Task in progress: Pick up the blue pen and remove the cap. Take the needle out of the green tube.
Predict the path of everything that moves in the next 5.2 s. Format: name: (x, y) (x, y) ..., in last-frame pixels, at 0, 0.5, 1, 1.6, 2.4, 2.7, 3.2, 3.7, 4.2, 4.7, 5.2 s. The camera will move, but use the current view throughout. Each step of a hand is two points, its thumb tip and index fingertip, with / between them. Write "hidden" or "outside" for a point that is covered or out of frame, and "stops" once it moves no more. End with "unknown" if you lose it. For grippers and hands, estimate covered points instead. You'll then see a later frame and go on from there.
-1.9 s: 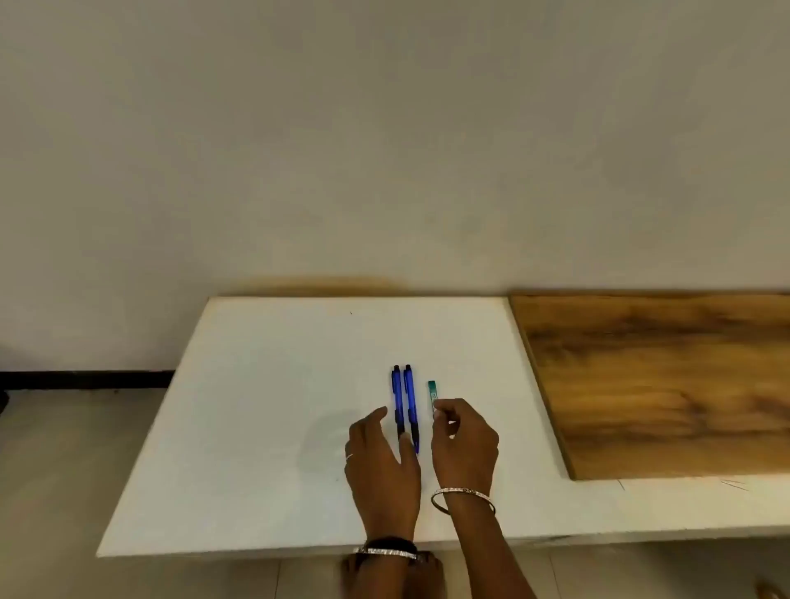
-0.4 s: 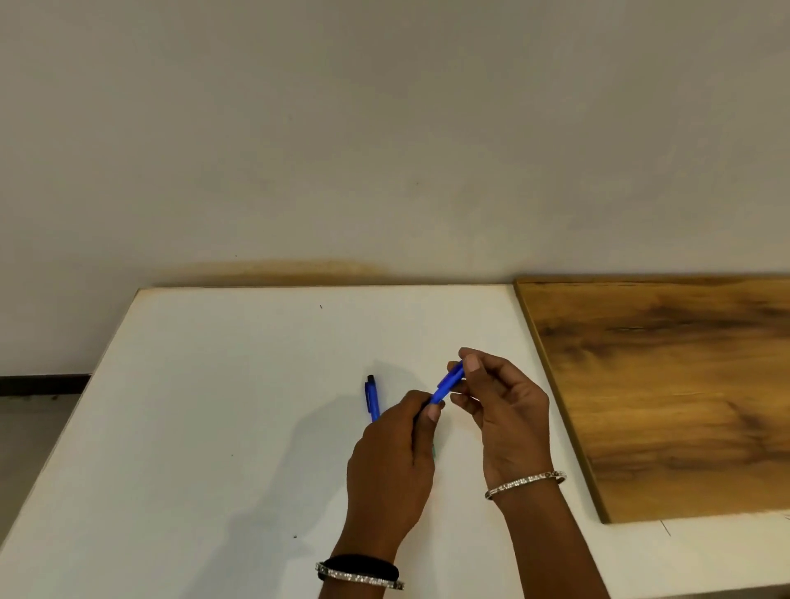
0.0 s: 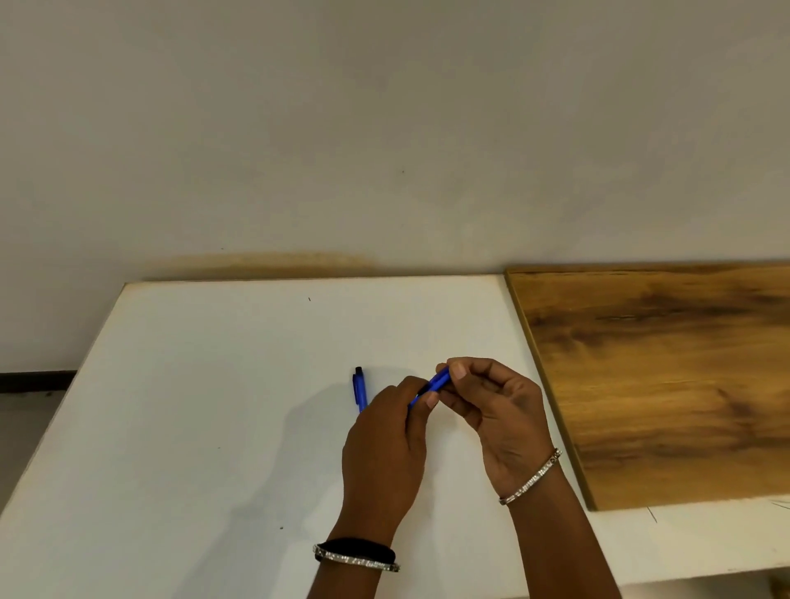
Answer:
blue mechanical pencil: (417, 396) (402, 403) (402, 403) (390, 403) (363, 394) (362, 398) (369, 405) (386, 410) (396, 414) (385, 408) (378, 404)
green lead tube: (414, 424) (414, 424) (414, 424) (414, 424) (414, 424) (410, 417) (400, 417) (416, 386) (433, 404) (424, 397) (419, 394)
small green tube cap: (410, 391) (410, 391) (410, 391) (410, 391) (410, 391) (410, 389) (396, 402) (423, 365) (446, 391) (438, 407) (431, 422)
left hand: (434, 394)/(435, 380) (419, 393)/(419, 395) (420, 391)/(418, 389) (406, 395)/(402, 380) (374, 380)/(379, 392) (377, 386)/(369, 388) (385, 392)/(372, 391) (408, 393)/(387, 381) (419, 405)/(410, 398) (409, 401)/(405, 399) (398, 392)/(399, 386)
right hand: (455, 371)/(449, 364) (472, 377)/(475, 377) (451, 387)/(466, 370) (447, 366)/(443, 368) (441, 374)/(445, 381) (406, 406)/(424, 406) (400, 420)/(413, 424) (412, 387)/(421, 363) (448, 374)/(446, 374) (454, 380)/(455, 387) (442, 389)/(447, 394)

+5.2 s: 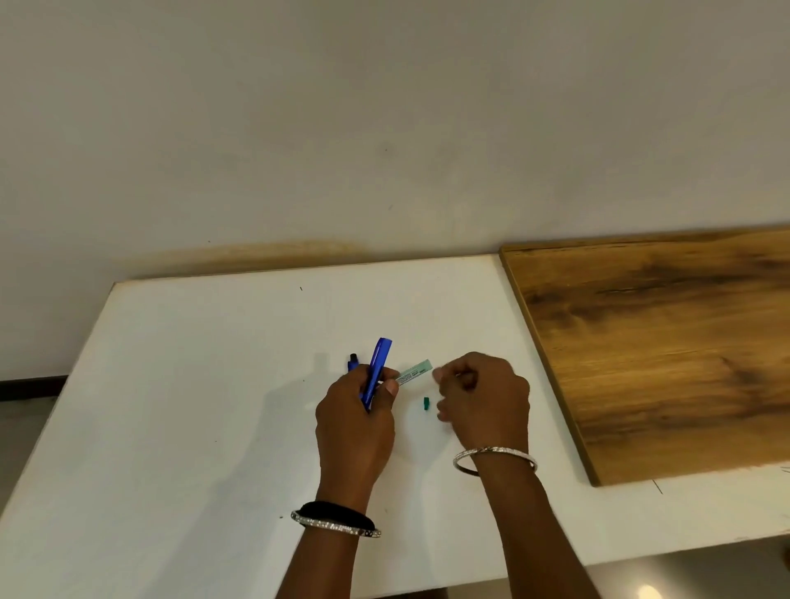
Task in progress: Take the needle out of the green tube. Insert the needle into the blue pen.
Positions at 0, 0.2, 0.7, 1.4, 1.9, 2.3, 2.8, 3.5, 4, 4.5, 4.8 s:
blue mechanical pencil: (370, 389) (372, 385) (366, 369) (349, 367) (361, 381) (367, 388) (370, 393) (381, 395) (407, 373) (403, 373) (399, 369)
green lead tube: (409, 375) (409, 377) (403, 368) (390, 360) (405, 372) (407, 376) (407, 385) (418, 395) (414, 401) (410, 406) (410, 406)
thin needle-like pencil lead: hidden hidden hidden hidden hidden (436, 363) (458, 353) (457, 351) (464, 343) stops
left hand: (390, 376)/(391, 370) (387, 373)/(387, 366) (393, 357)/(387, 338) (380, 350)/(367, 333) (390, 369)/(390, 363) (395, 377)/(392, 371) (397, 385)/(391, 390) (416, 380)/(391, 392) (417, 364)/(421, 365) (408, 366)/(414, 359) (401, 362)/(409, 354)
right hand: (436, 371)/(441, 375) (434, 363)/(430, 362) (428, 381)/(422, 366) (419, 376)/(412, 366) (435, 366)/(430, 360) (448, 352)/(444, 355) (485, 340)/(482, 346) (484, 338)/(479, 343) (495, 327)/(486, 332) (482, 327)/(475, 334) (489, 322)/(482, 328)

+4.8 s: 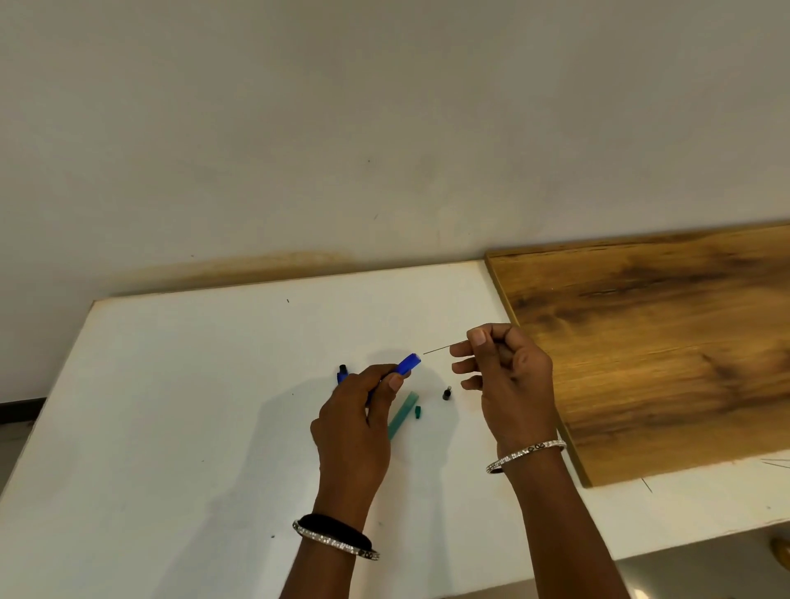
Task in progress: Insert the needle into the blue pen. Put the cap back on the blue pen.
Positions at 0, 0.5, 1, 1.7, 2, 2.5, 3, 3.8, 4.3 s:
small black pencil cap: (447, 395) (447, 395) (447, 395) (447, 395) (447, 395) (447, 395) (447, 395) (447, 395) (432, 356)
tiny white eraser plug: (448, 389) (448, 389) hidden hidden hidden (419, 360) stops
right hand: (476, 328)/(469, 335) (455, 337)/(449, 341) (425, 362)/(422, 349) (454, 384)/(447, 369) (450, 381)/(450, 369) (428, 359)/(421, 350) (429, 360)/(420, 354) (436, 396)/(442, 373) (440, 354)/(435, 342)

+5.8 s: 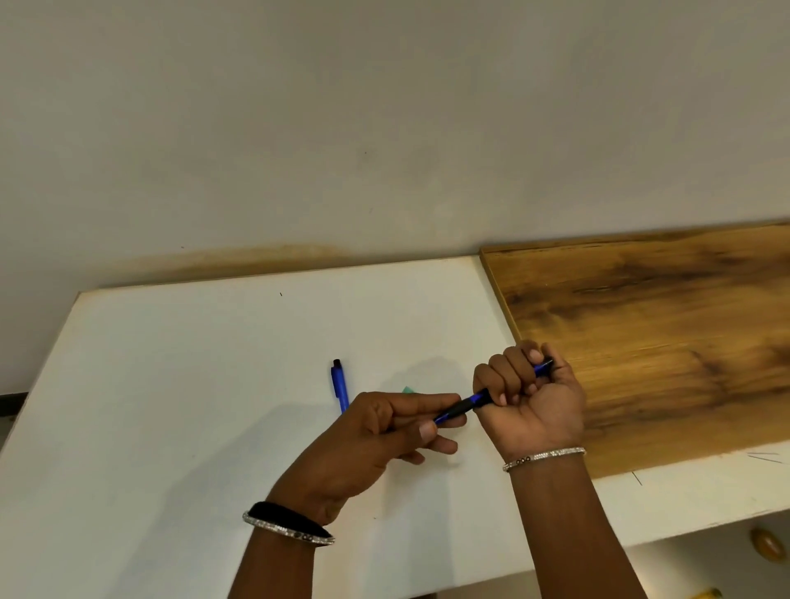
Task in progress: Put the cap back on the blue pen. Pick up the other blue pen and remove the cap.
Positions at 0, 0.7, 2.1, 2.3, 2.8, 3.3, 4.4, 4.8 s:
blue mechanical pencil: (491, 393) (493, 389) (497, 386) (496, 385) (493, 386) (495, 379) (427, 369) (383, 407)
blue mechanical pencil: (342, 393) (342, 393) (342, 393) (342, 393) (342, 393) (342, 393) (343, 416) (335, 409)
small black pencil cap: (551, 363) (556, 365) (569, 362) (566, 359) (565, 356) (561, 346) (435, 310) (372, 346)
left hand: (436, 423)/(456, 398) (425, 416)/(446, 386) (421, 403)/(439, 387) (421, 406)/(439, 390) (419, 408)/(436, 400) (425, 408)/(433, 407) (357, 379)/(338, 387) (342, 398)/(323, 409)
right hand: (538, 342)/(533, 361) (533, 344)/(537, 346) (544, 340)/(546, 346) (540, 337)/(548, 347) (550, 332)/(540, 344) (566, 327)/(537, 335) (410, 352)/(427, 359) (357, 392)/(381, 389)

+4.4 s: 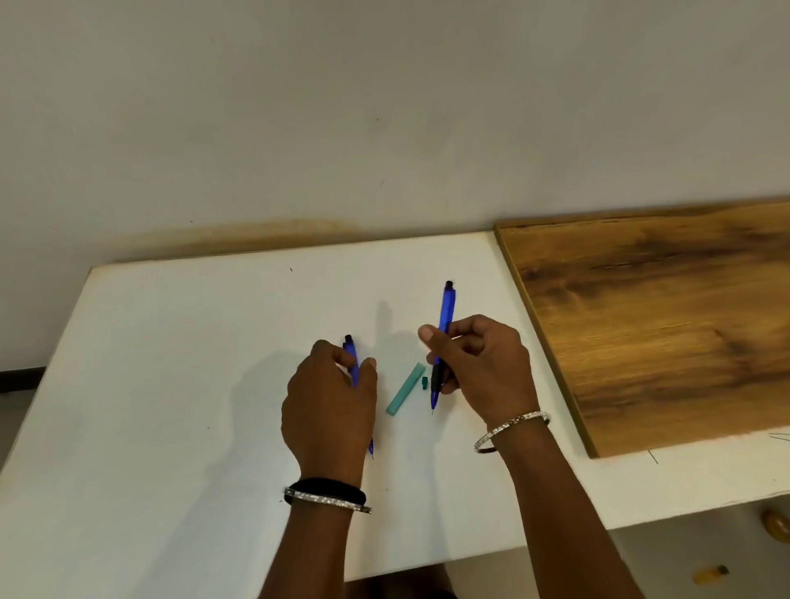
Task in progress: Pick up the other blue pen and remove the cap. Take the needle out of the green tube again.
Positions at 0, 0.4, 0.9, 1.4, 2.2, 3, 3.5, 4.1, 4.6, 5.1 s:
blue mechanical pencil: (442, 345) (396, 382) (369, 405) (363, 411) stops
blue mechanical pencil: (358, 389) (351, 383) (327, 343) (331, 346) (380, 360) (382, 356) (390, 362) (396, 366) (379, 367) (385, 377)
small black pencil cap: (449, 285) (386, 321) (364, 346) (358, 347) stops
small black pencil cap: (348, 338) (352, 337) (343, 288) (352, 300) (416, 332) (440, 354) (452, 365) stops
tiny white eraser plug: hidden hidden hidden hidden hidden (417, 324) (426, 330) (451, 327) (456, 342) (461, 355)
left hand: (370, 354)/(350, 362) (354, 374)/(335, 384) (332, 335)/(326, 330) (338, 340)/(339, 332) (385, 349)/(399, 348) (390, 347)/(402, 347) (402, 351)/(407, 342) (408, 353)/(419, 350) (406, 359)/(391, 374) (411, 383)/(393, 383)
right hand: (423, 327)/(441, 335) (369, 368)/(394, 365) (347, 385)/(374, 373) (343, 372)/(370, 368) (417, 322)/(407, 329) (445, 350)/(450, 349) (442, 319)/(444, 322) (458, 321)/(452, 327) (477, 345)/(481, 355) (479, 331)/(477, 341)

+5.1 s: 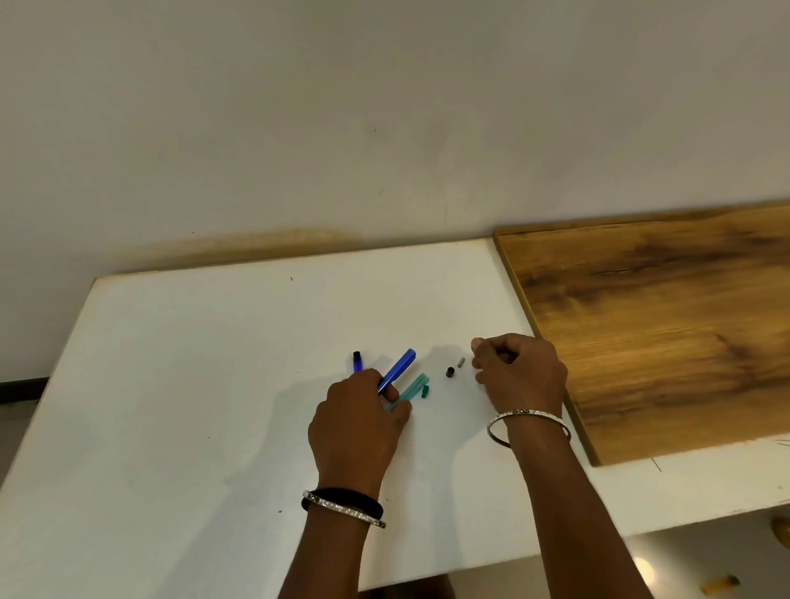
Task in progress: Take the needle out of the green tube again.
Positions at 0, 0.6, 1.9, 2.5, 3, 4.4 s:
blue mechanical pencil: (384, 384) (394, 358) (324, 341) (344, 360) (378, 377) (379, 344)
green lead tube: (411, 392) (416, 367) (370, 336) (386, 348) (413, 377) (415, 386)
thin needle-like pencil lead: hidden hidden (406, 343) (444, 322) (446, 325) (441, 316)
left hand: (410, 390)/(392, 391) (423, 365)/(408, 355) (354, 330)/(350, 321) (379, 355)/(370, 350) (400, 376)/(388, 377) (392, 340)/(387, 325)
right hand: (478, 338)/(476, 348) (439, 346)/(436, 344) (421, 349)/(415, 347) (458, 336)/(461, 326) (455, 341)/(464, 329) (466, 309)/(463, 304)

